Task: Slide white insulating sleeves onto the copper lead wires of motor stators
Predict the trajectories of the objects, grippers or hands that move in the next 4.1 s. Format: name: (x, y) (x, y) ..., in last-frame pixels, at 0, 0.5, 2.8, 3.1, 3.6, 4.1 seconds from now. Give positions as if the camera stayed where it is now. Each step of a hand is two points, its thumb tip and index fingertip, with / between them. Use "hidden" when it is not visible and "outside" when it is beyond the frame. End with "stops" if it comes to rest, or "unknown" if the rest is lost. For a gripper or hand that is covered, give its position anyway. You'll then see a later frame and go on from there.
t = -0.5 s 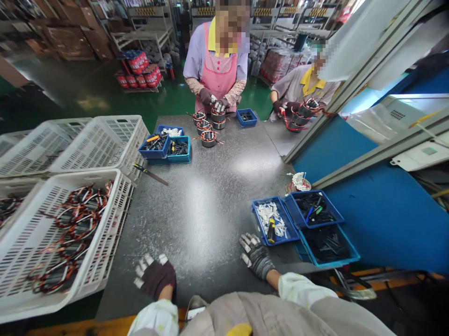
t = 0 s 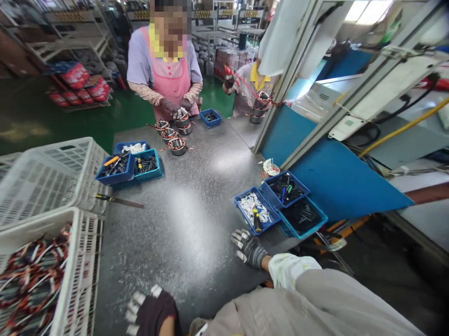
copper-wound motor stator: hidden (245, 111) (236, 225) (255, 227) (275, 231) (248, 238)
copper-wound motor stator: hidden (244, 122) hidden (235, 232) (241, 237) (241, 237)
left hand: (160, 294)/(143, 286) (172, 254)/(166, 248) (226, 227)/(212, 224) (225, 238)/(212, 244) (226, 244)/(219, 241) (217, 225)/(215, 219)

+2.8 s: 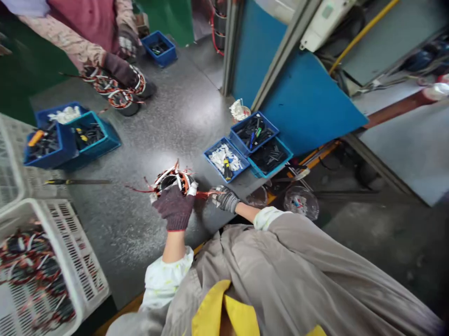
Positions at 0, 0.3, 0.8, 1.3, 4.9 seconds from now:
copper-wound motor stator: (173, 187) (192, 185) (204, 186) (186, 197) (196, 190)
left hand: (191, 185)/(179, 186) (191, 195)/(182, 202) (189, 201)/(185, 199) (179, 186)/(178, 181) (177, 184)/(177, 180)
right hand: (213, 202)/(210, 198) (256, 173)/(256, 173) (261, 156)/(264, 156) unknown

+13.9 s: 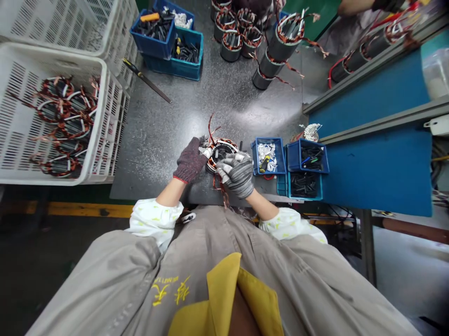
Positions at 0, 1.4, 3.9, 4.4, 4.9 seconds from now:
copper-wound motor stator: (222, 156) (223, 153) (227, 156) (201, 133) (185, 140)
left hand: (209, 151)/(205, 142) (231, 167)/(229, 157) (219, 157)/(211, 142) (203, 131)/(199, 135) (205, 154)/(208, 146)
right hand: (215, 166)/(214, 167) (228, 133)/(230, 133) (248, 127)/(244, 134) (254, 144)/(248, 150) (230, 161)/(224, 158)

